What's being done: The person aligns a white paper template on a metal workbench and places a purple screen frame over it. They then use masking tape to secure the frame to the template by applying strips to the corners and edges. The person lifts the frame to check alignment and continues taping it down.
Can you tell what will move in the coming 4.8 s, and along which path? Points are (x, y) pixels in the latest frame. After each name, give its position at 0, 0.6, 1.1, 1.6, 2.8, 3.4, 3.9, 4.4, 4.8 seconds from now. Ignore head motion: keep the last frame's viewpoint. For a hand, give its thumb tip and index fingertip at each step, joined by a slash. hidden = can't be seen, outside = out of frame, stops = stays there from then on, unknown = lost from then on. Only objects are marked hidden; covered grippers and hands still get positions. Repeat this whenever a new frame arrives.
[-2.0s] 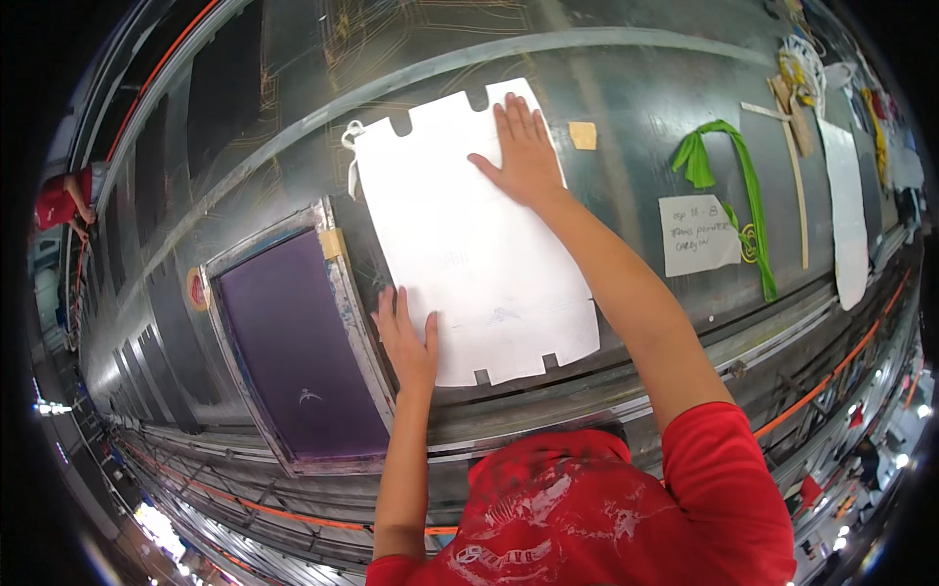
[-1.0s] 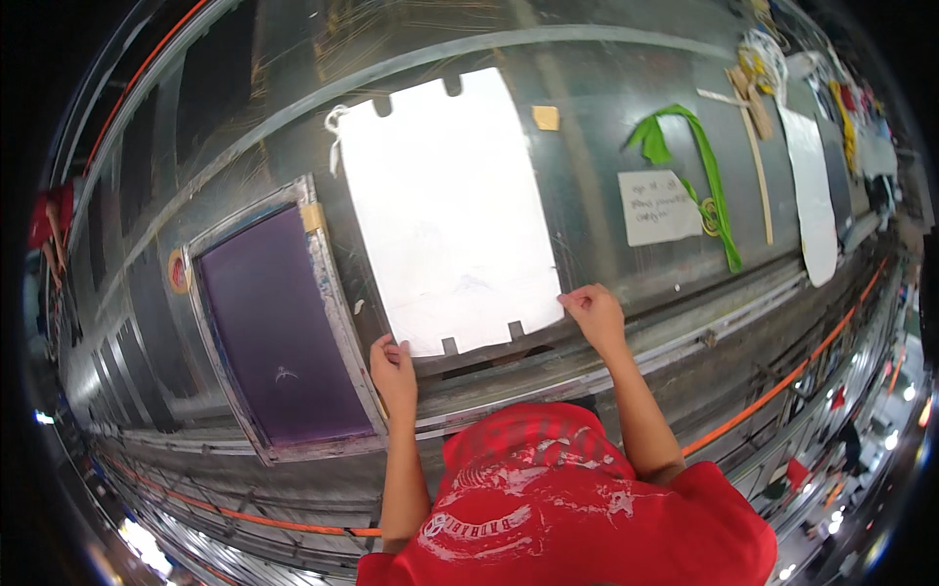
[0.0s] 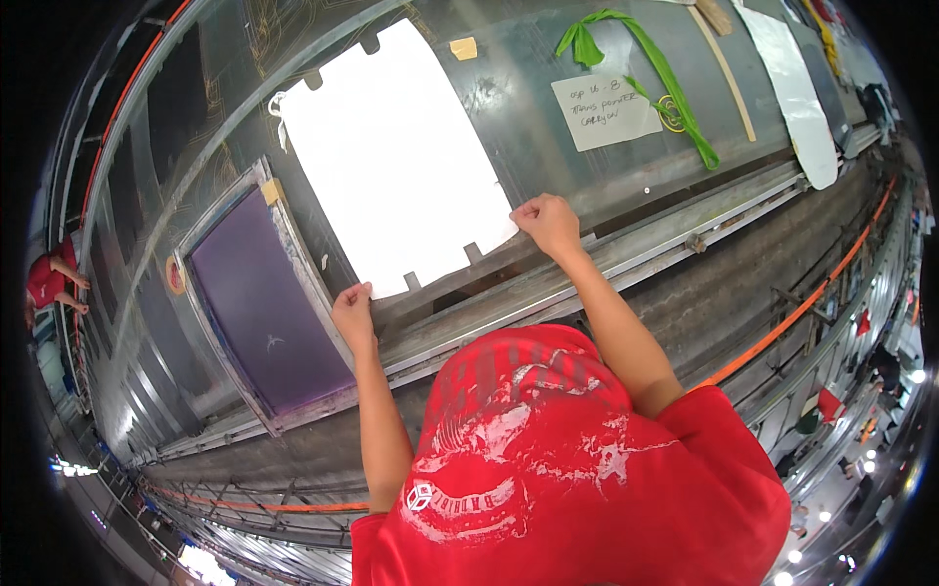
white paper template: (396, 164) (405, 178) (404, 177) (402, 177) (412, 185) stops
right hand: (514, 215)/(524, 215) (517, 221)/(533, 217) stops

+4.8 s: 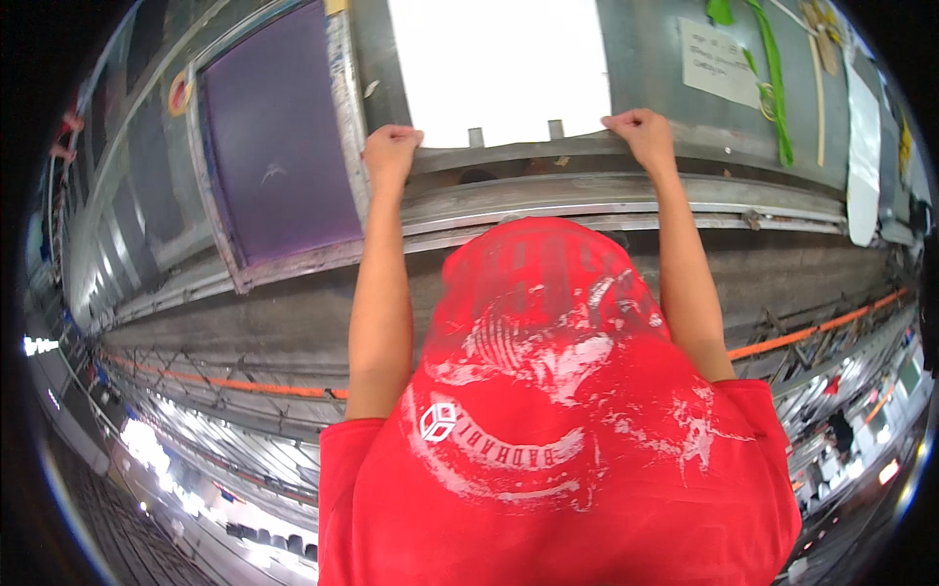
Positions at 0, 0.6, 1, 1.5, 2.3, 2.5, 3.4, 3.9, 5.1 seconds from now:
white paper template: (499, 44) (493, 42) (486, 40) (490, 30) (487, 22) (490, 19) (494, 16) (494, 11) (482, 27)
left hand: (421, 135)/(410, 135) (412, 136)/(403, 136) (409, 133)/(401, 134) (407, 138)/(400, 137) (410, 146)/(402, 149) (410, 144)/(404, 147) (445, 138)/(433, 120) outside outside
right hand: (605, 120)/(617, 124) (598, 121)/(613, 126) (595, 120)/(610, 125) (595, 120)/(608, 127) (597, 131)/(610, 138) (597, 130)/(609, 137) (605, 133)/(619, 139) (598, 144)/(613, 150) unknown

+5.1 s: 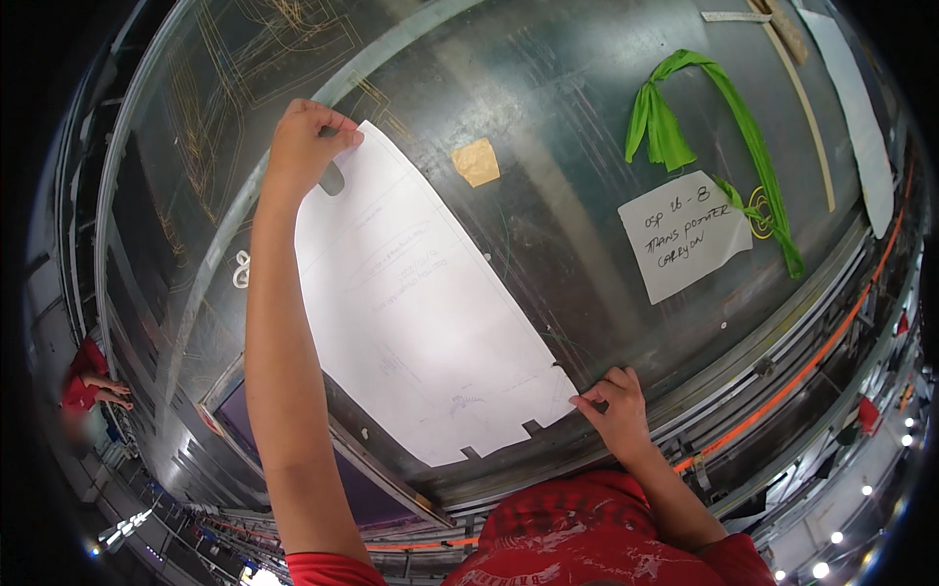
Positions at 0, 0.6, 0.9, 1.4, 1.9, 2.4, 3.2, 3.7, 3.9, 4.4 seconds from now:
white paper template: (418, 300) (422, 299) (423, 315) (435, 354) (462, 359) (456, 345) (447, 338) (423, 329) (409, 325) (409, 325)
left hand: (356, 136)/(346, 129) (360, 133)/(353, 122) (355, 126)/(340, 106) (423, 449)/(403, 441) (423, 429)/(421, 427) (424, 423)/(423, 423) (424, 420)/(422, 420) (505, 404)/(468, 382) (515, 393)/(484, 363) (520, 390)/(475, 363)

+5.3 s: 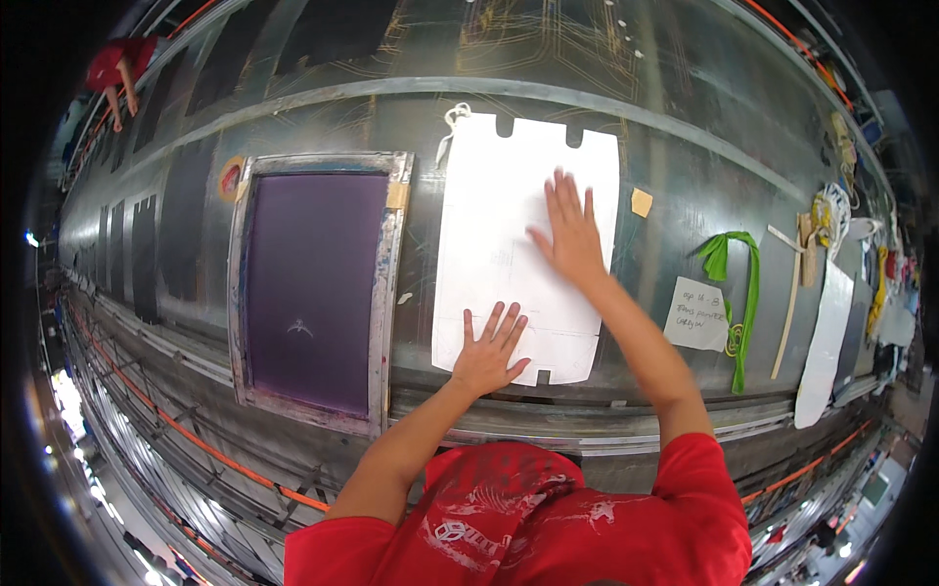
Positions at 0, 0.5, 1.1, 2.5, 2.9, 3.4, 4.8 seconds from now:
purple screen frame: (315, 286) (315, 286) (315, 286) (315, 286) (315, 286) (315, 286) (447, 257)
right hand: (532, 228)/(552, 182) (567, 153)/(590, 131) (448, 174)/(459, 132) (547, 327)/(575, 291) (556, 343)/(585, 313) (518, 376)/(527, 353) (634, 240)/(589, 238)

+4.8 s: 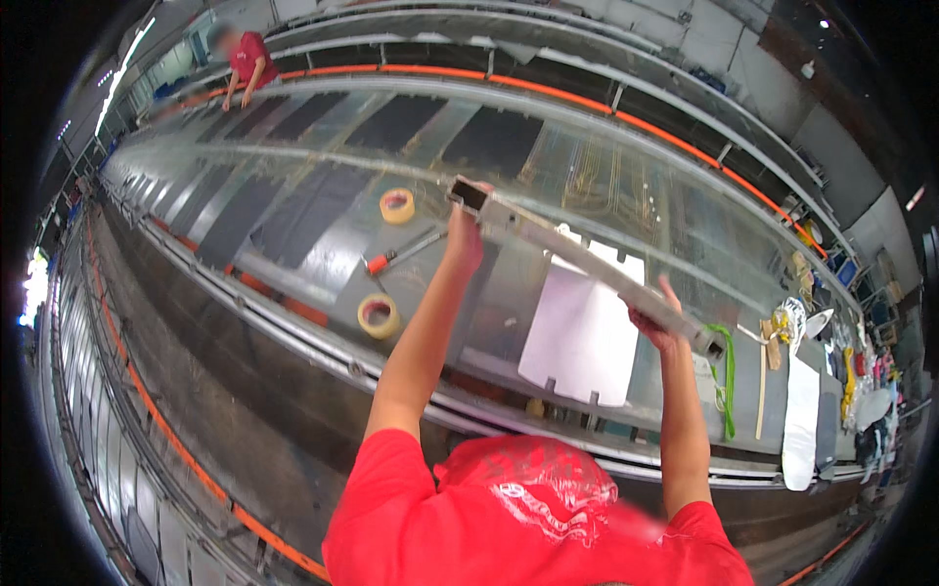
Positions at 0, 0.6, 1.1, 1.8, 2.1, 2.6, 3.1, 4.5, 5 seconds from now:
purple screen frame: (580, 264) (586, 336) (566, 356) (572, 346) (576, 340) (574, 339) (573, 339) (568, 366) (565, 368)
left hand: (451, 191)/(476, 182) (495, 335)/(497, 345) (474, 375)/(483, 380) (481, 385)/(492, 384) (484, 388)/(494, 387) (474, 396)/(482, 390) (477, 401)/(481, 395) (369, 491)/(367, 494) (472, 384)/(467, 384)
right hand: (653, 284)/(631, 287) (662, 353)/(651, 347) (643, 366)/(637, 364) (520, 348)/(517, 334) (487, 348)/(500, 357) (490, 343)/(500, 354) (488, 344)/(500, 356) (689, 446)/(688, 444) (626, 453)/(622, 452)

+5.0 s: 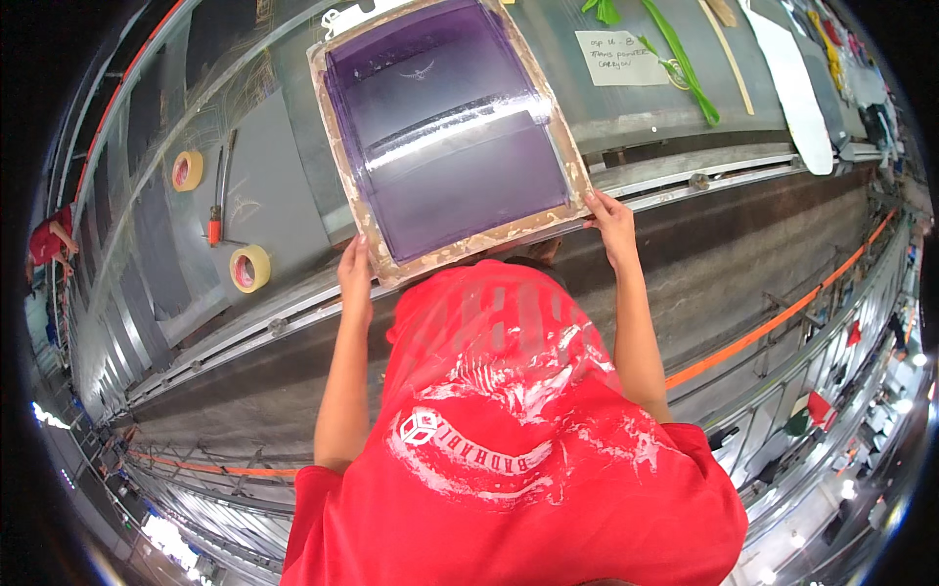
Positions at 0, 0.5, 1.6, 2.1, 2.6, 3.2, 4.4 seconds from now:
purple screen frame: (452, 135) (440, 133) (432, 122) stops
masking tape roll: (186, 170) (186, 170) (186, 170) (188, 172) (207, 220) (338, 294) (424, 268)
left hand: (360, 240)/(363, 238) (365, 234)/(364, 232) (226, 176)/(207, 167) (206, 171)/(197, 161) (201, 226)/(211, 207) (323, 290)/(341, 292) (424, 266)/(422, 269)
right hand: (589, 196)/(586, 190) (586, 197)/(584, 197) (560, 288)/(558, 287) (534, 303)/(529, 297) (424, 222)/(430, 214) (389, 241)/(385, 234) (482, 223)/(475, 217)

